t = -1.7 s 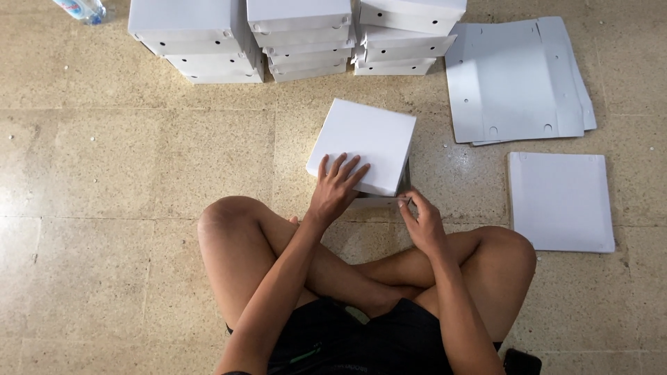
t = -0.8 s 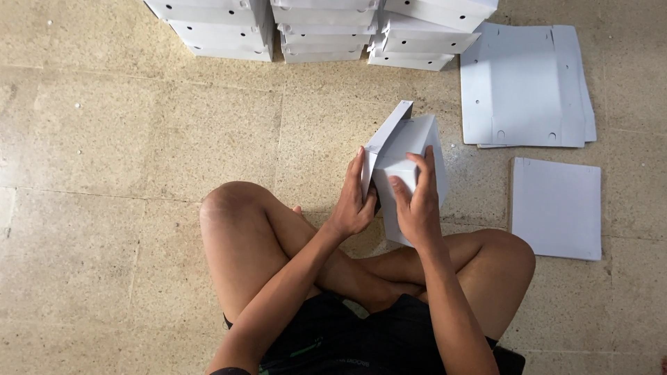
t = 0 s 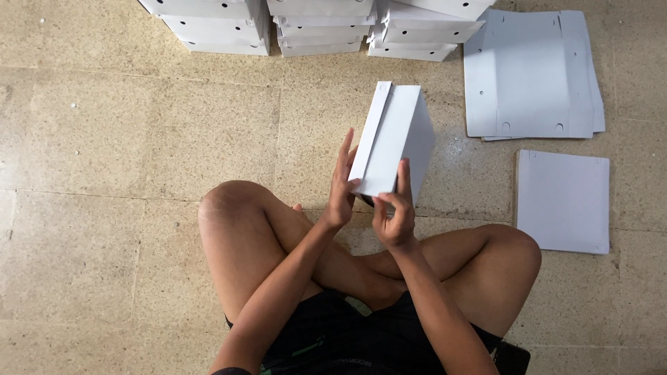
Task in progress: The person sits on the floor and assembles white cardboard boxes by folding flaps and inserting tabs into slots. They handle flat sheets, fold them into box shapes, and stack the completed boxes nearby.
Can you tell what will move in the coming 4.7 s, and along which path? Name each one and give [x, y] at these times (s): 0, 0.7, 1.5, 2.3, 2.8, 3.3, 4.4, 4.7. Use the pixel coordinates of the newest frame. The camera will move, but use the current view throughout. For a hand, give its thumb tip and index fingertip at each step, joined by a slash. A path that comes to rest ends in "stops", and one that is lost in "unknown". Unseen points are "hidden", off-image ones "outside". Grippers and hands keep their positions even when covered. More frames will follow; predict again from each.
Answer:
white cardboard box with lid: [394, 143] [423, 123] [398, 161] [387, 171] [375, 165] [382, 138] [376, 151] [359, 146]
left hand: [357, 180]/[350, 128] [383, 187]/[378, 145] [377, 177]/[371, 148] [356, 161]/[355, 125] [345, 162]/[355, 134] [322, 176]/[354, 147] [368, 162]/[333, 140] [346, 157]/[309, 140]
right hand: [373, 197]/[382, 195] [405, 171]/[413, 153] [405, 168]/[427, 138] [396, 178]/[421, 143] [394, 173]/[403, 148] [410, 202]/[391, 189] [406, 173]/[409, 178] [392, 168]/[399, 166]

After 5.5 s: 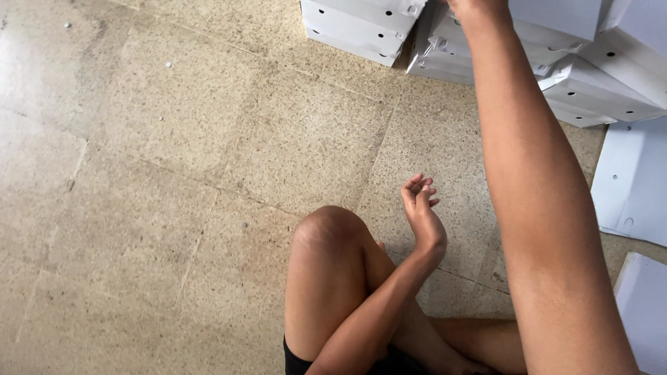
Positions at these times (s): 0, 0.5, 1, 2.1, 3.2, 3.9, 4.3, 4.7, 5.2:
white cardboard box with lid: [547, 19] outside outside outside hidden hidden hidden hidden hidden
white cardboard box blank with holes: [638, 182] [638, 182] [640, 159] hidden [457, 180] [456, 168] [460, 168] [477, 184] [457, 200]
left hand: [427, 188]/[419, 177] [428, 202]/[431, 191] [439, 223]/[439, 210] [497, 247]/[493, 235] [415, 234]/[420, 221] [420, 264]/[430, 216] [413, 259]/[437, 212] [419, 254]/[442, 222] [437, 246]/[444, 227]
right hand: outside [544, 56]/[554, 55] [576, 208]/[628, 201] unknown

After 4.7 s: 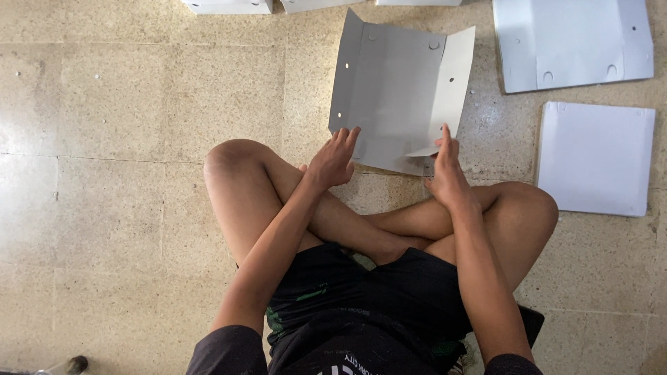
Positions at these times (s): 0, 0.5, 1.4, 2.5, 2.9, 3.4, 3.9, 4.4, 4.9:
white cardboard box blank with holes: [396, 96] [386, 116] [377, 105] [377, 91] [373, 84] [357, 104] [351, 121] [346, 119] [346, 117]
left hand: [349, 167]/[357, 132] [359, 153]/[358, 134] [364, 168]/[337, 107] [354, 152]/[339, 106] [355, 147]/[349, 139] [372, 171]/[375, 168] [394, 181]/[390, 157] [389, 176]/[383, 158] [384, 170]/[381, 160]
right hand: [428, 181]/[446, 129] [422, 151]/[432, 146] [397, 166]/[412, 129] [414, 141]/[446, 111] [411, 142]/[425, 119] [419, 139]/[431, 113] [385, 166]/[391, 155] [390, 164]/[396, 152] [391, 165]/[395, 154]

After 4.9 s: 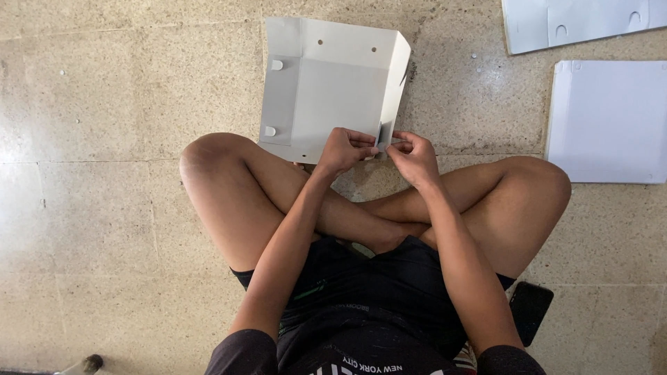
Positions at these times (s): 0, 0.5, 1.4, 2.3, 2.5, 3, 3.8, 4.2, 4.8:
left hand: [379, 153]/[375, 141] [374, 141]/[375, 135] [382, 156]/[383, 152] [386, 105]/[388, 97] [401, 102]/[406, 82] [401, 99]/[408, 80] [410, 101]/[406, 88] [408, 97]/[406, 86] [406, 90]/[402, 73]
right hand: [386, 147]/[391, 134] [385, 141]/[384, 133] [392, 108]/[398, 107] [408, 94]/[405, 93] [409, 92]/[407, 89] [415, 91]/[411, 93] [407, 95]/[412, 92] [409, 93]/[410, 97] [409, 90]/[415, 85]

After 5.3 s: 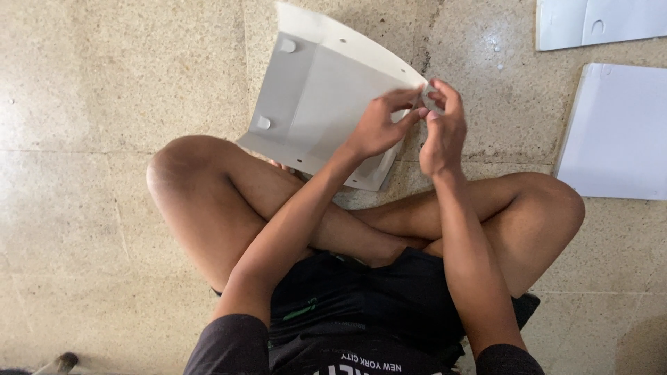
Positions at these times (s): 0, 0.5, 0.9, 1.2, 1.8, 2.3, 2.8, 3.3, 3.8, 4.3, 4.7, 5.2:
white cardboard box blank with holes: [331, 102] [371, 91] [377, 87] [380, 77] [378, 93] [363, 102] [372, 127] [367, 131] [363, 130] [363, 131] [365, 136] [366, 136]
left hand: [425, 112]/[424, 85] [404, 166]/[412, 155] [344, 171]/[283, 95] [345, 148]/[320, 98] [353, 163]/[299, 91] [304, 124]/[250, 83] [328, 113]/[300, 104] [325, 79]/[346, 51] [320, 67]/[339, 40] [316, 66]/[338, 30] [347, 69]/[350, 34] [329, 63]/[351, 44]
right hand: [427, 112]/[427, 90] [429, 158]/[448, 136] [401, 172]/[404, 169] [390, 166]/[452, 123] [422, 143]/[431, 126] [421, 120]/[462, 88] [417, 120]/[414, 122] [424, 114]/[419, 112] [418, 111]/[422, 95] [419, 112]/[421, 96] [416, 119]/[426, 92] [410, 122]/[424, 88]

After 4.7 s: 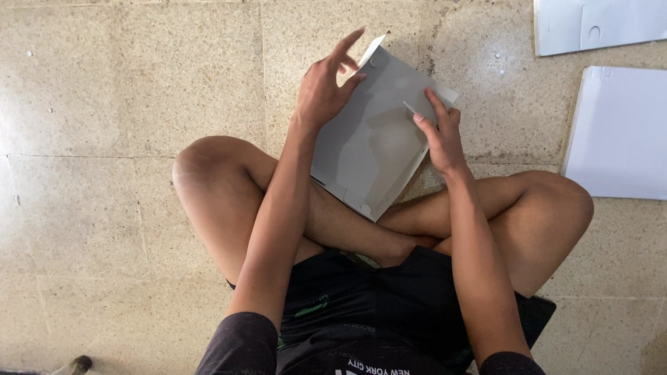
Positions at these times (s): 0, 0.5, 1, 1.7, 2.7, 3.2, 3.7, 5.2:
white cardboard box blank with holes: [373, 133] [374, 133] [374, 131] [371, 125] [373, 123] [369, 128] [366, 142] [348, 108]
left hand: [355, 72]/[357, 39] [338, 66]/[358, 48] [344, 63]/[346, 53] [340, 57]/[355, 45] [345, 57]/[343, 82] [349, 65]/[332, 27] [357, 58]/[346, 44] [387, 154]/[393, 147]
right hand: [421, 115]/[429, 91] [415, 117]/[427, 86] [419, 115]/[431, 88] [415, 82]/[410, 51] [453, 74]/[458, 58] [422, 95]/[415, 90] [411, 106]/[402, 92] [400, 150]/[403, 143]

